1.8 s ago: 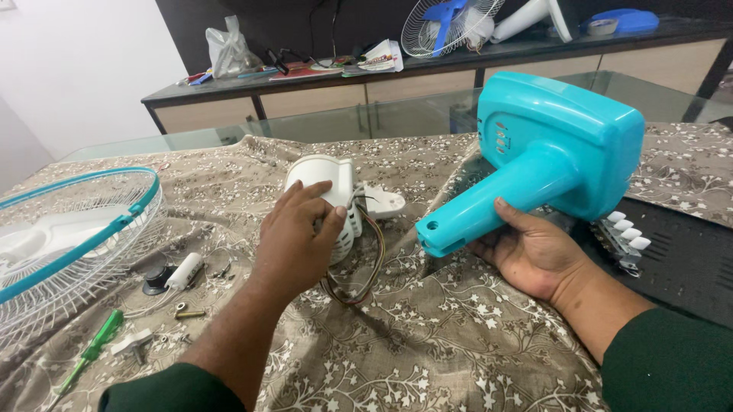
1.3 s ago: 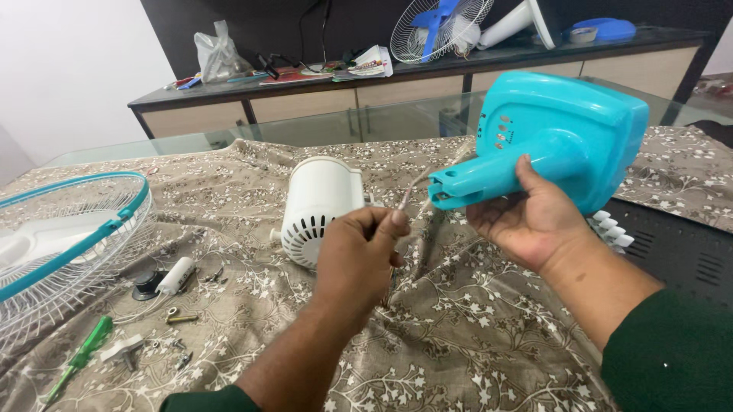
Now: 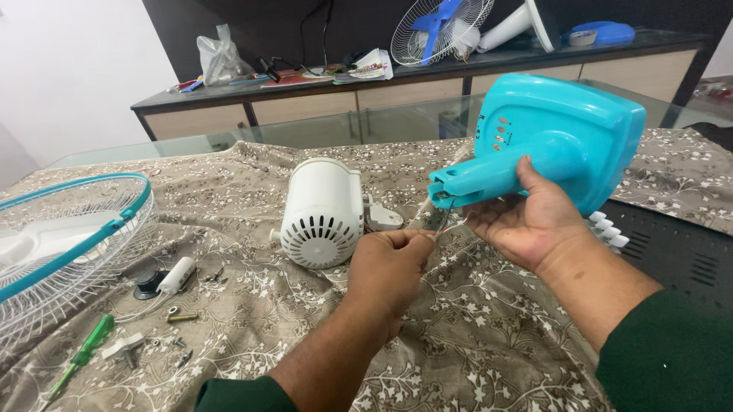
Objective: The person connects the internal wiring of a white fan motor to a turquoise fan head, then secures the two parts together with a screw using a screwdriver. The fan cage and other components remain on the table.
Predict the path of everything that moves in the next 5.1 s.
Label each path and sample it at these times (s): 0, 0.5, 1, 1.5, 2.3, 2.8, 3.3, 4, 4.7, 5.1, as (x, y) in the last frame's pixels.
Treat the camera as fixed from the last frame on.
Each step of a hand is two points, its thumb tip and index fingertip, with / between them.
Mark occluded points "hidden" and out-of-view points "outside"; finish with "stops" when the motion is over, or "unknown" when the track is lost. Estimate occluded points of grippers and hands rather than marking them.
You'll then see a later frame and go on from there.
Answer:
turquoise plastic fan stand: (546, 151) (542, 155) (536, 157) (535, 158) (535, 159) (531, 159) (532, 160) (505, 108) (437, 113) (431, 117)
bundle of multicolored motor wires: (435, 232) (427, 215) (437, 216) (430, 220) (427, 219) (434, 218) (381, 271) (437, 166) (420, 169) (435, 165)
left hand: (431, 239)/(439, 245) (427, 216)/(427, 225) (440, 215)/(427, 219) (423, 209)/(413, 214) (424, 220)/(397, 193) (427, 226)/(401, 197) (417, 215)/(406, 225) (427, 161)/(434, 178) (422, 172)/(424, 180) (436, 167)/(389, 164)
right hand: (525, 157)/(486, 175) (522, 162)/(486, 176) (508, 168)/(473, 174) (499, 169)/(470, 179) (497, 170)/(472, 176) (493, 170)/(473, 178) (496, 171)/(475, 177) (464, 98)/(446, 131) (439, 131)/(425, 147) (454, 140)/(437, 156)

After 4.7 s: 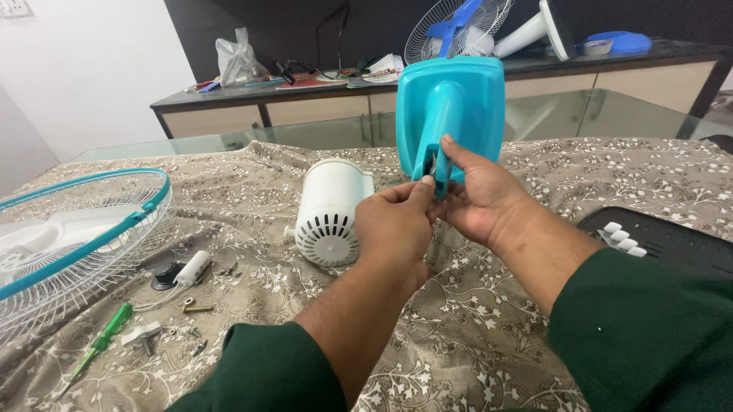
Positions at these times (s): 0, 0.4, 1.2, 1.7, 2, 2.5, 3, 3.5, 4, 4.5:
turquoise plastic fan stand: (447, 120) (441, 124) (394, 126) (383, 107) (380, 103) (377, 109) (405, 116) (405, 117) (411, 115) (414, 111)
bundle of multicolored motor wires: (429, 174) (444, 171) (448, 220) (453, 186) (456, 165) (467, 175) (465, 192) (464, 191) (476, 175) (477, 176)
left hand: (431, 177)/(433, 184) (445, 173)/(399, 168) (422, 136)/(470, 167) (394, 78)/(465, 105) (387, 72)/(451, 95) (379, 81)/(450, 97) (377, 93)/(426, 103) (384, 88)/(441, 115) (389, 87)/(453, 115) (389, 84)/(460, 122)
right hand: (448, 137)/(434, 153) (463, 146)/(446, 162) (466, 135)/(455, 158) (439, 139)/(453, 133) (459, 114)/(460, 104) (490, 63)/(460, 98) (435, 101)/(423, 97) (427, 107)/(436, 102) (449, 103)/(464, 111) (458, 104)/(472, 112)

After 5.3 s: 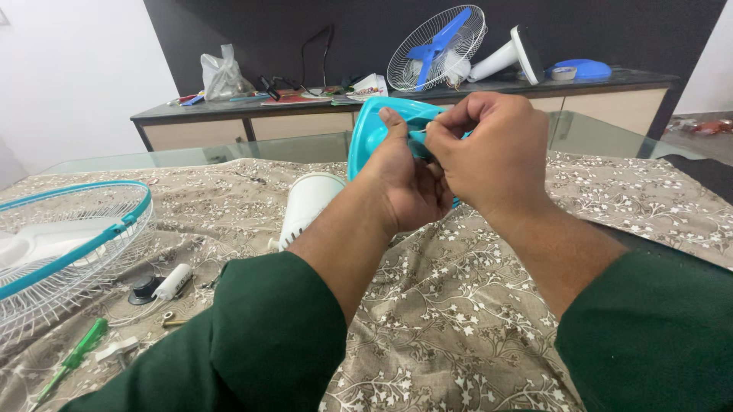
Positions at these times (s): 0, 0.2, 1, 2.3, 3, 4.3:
turquoise plastic fan stand: (395, 133) (390, 132) (396, 132) (436, 150) (407, 151) (400, 158)
bundle of multicolored motor wires: (455, 204) (415, 132) (461, 214) (502, 260) (479, 244) (458, 242)
left hand: (380, 103)/(452, 144) (384, 109)/(451, 137) (402, 116)/(465, 149) (465, 187)/(491, 211) (439, 176)/(468, 199) (404, 178)/(442, 199)
right hand: (432, 123)/(442, 128) (411, 138)/(421, 131) (442, 136)/(449, 137) (504, 235)/(505, 227) (477, 206)/(494, 203) (447, 203)/(466, 196)

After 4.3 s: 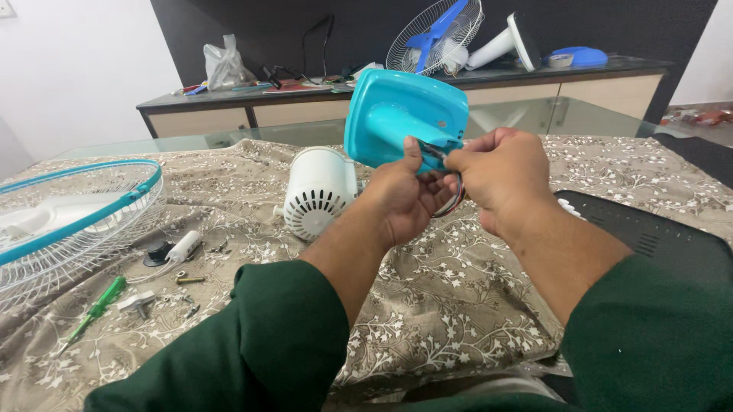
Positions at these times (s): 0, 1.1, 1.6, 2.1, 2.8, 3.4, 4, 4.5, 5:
turquoise plastic fan stand: (404, 124) (404, 123) (404, 130) (408, 141) (408, 168) stops
bundle of multicolored motor wires: (458, 192) (442, 190) (444, 199) (455, 291) (449, 319) (444, 305) (446, 311) stops
green-handled screwdriver: (96, 309) (96, 309) (96, 309) (96, 309) (96, 309) (104, 306) (70, 268) (417, 296) (503, 239)
left hand: (408, 139)/(444, 159) (421, 138)/(408, 136) (425, 137)/(421, 143) (420, 180)/(386, 161) (375, 277)/(361, 240) (85, 309)/(78, 305) (80, 289)/(72, 293) (406, 304)/(415, 273) (422, 360)/(455, 304)
right hand: (448, 157)/(465, 149) (442, 151)/(477, 128) (482, 140)/(491, 134) (437, 253)/(445, 249) (427, 295)/(420, 280) (410, 275)/(413, 267) (419, 281)/(421, 270) (436, 294)/(431, 295) (521, 250)/(528, 257)

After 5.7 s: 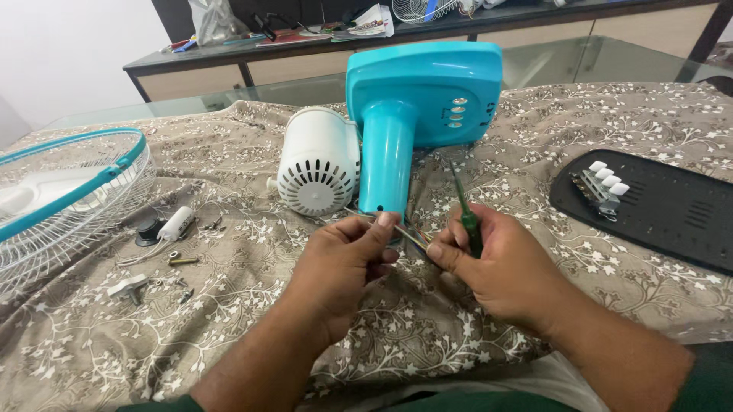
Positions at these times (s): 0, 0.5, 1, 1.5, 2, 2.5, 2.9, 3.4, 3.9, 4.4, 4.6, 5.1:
turquoise plastic fan stand: (410, 117) (410, 117) (410, 117) (410, 117) (410, 117) (410, 108) (416, 81) (414, 75) (412, 75) (435, 38) (424, 28) (438, 55)
bundle of multicolored motor wires: (415, 239) (401, 240) (401, 244) (400, 242) (421, 210) (460, 202) (480, 192) (472, 159) (479, 185) (475, 209) (475, 215) (475, 217)
green-handled screwdriver: (467, 217) (419, 240) (419, 243) (424, 247) (440, 216) (479, 237) (507, 217) (495, 127) (504, 179) (499, 222) (498, 225) (498, 229)
left hand: (387, 217)/(398, 224) (382, 222)/(391, 229) (392, 229)/(401, 238) (380, 218)/(387, 229) (361, 229)/(355, 205) (404, 192)/(374, 212) (384, 79)/(418, 120) (396, 54)/(439, 95) (426, 78)/(452, 96) (443, 77)/(450, 91) (467, 53)/(462, 66) (451, 93)/(454, 114)
right hand: (433, 250)/(457, 244) (409, 252)/(405, 252) (405, 254)/(397, 258) (409, 257)/(406, 260) (435, 223)/(427, 235) (470, 205)/(448, 212) (484, 180)/(468, 190) (469, 132)/(471, 137) (485, 162)/(481, 167) (476, 201)/(472, 204) (475, 206)/(470, 212) (476, 206)/(470, 213)

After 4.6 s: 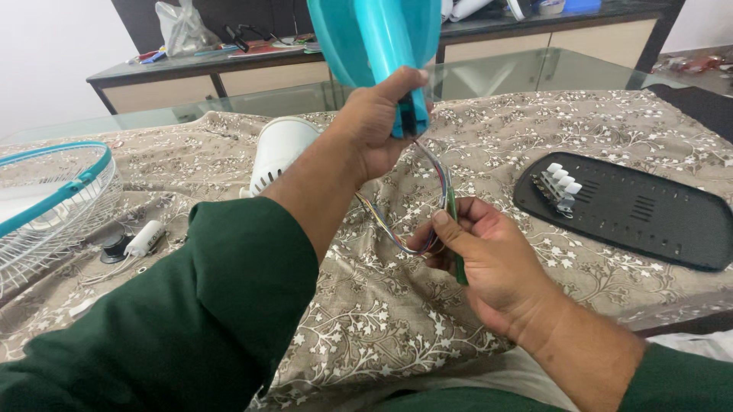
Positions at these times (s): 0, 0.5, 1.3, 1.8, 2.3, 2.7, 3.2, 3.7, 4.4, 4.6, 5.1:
turquoise plastic fan stand: (384, 46) (400, 71) (396, 93) (392, 86) (387, 76) (388, 73) (395, 81) (392, 84) (397, 81) (397, 81) (399, 88)
bundle of multicolored motor wires: (435, 223) (437, 224) (438, 215) (442, 174) (419, 126) (414, 126) (401, 148) (407, 157) (401, 153) (399, 151) (403, 162)
green-handled screwdriver: (455, 232) (455, 236) (462, 226) (476, 203) (454, 155) (445, 155) (437, 175) (445, 182) (444, 178) (443, 178) (443, 189)
left hand: (423, 70)/(422, 82) (413, 107)/(418, 126) (397, 99)/(426, 114) (394, 72)/(423, 87) (403, 65)/(433, 85) (406, 72)/(427, 98) (420, 89)/(435, 106) (387, 63)/(412, 101) (391, 72)/(411, 105) (404, 84)/(416, 113) (413, 104)/(419, 126)
right hand: (437, 214)/(434, 220) (438, 214)/(434, 221) (444, 194)/(441, 201) (465, 144)/(466, 154) (442, 91)/(457, 112) (433, 95)/(445, 113) (421, 118)/(423, 134) (430, 123)/(432, 137) (430, 117)/(429, 130) (431, 119)/(432, 132) (429, 137)/(432, 146)

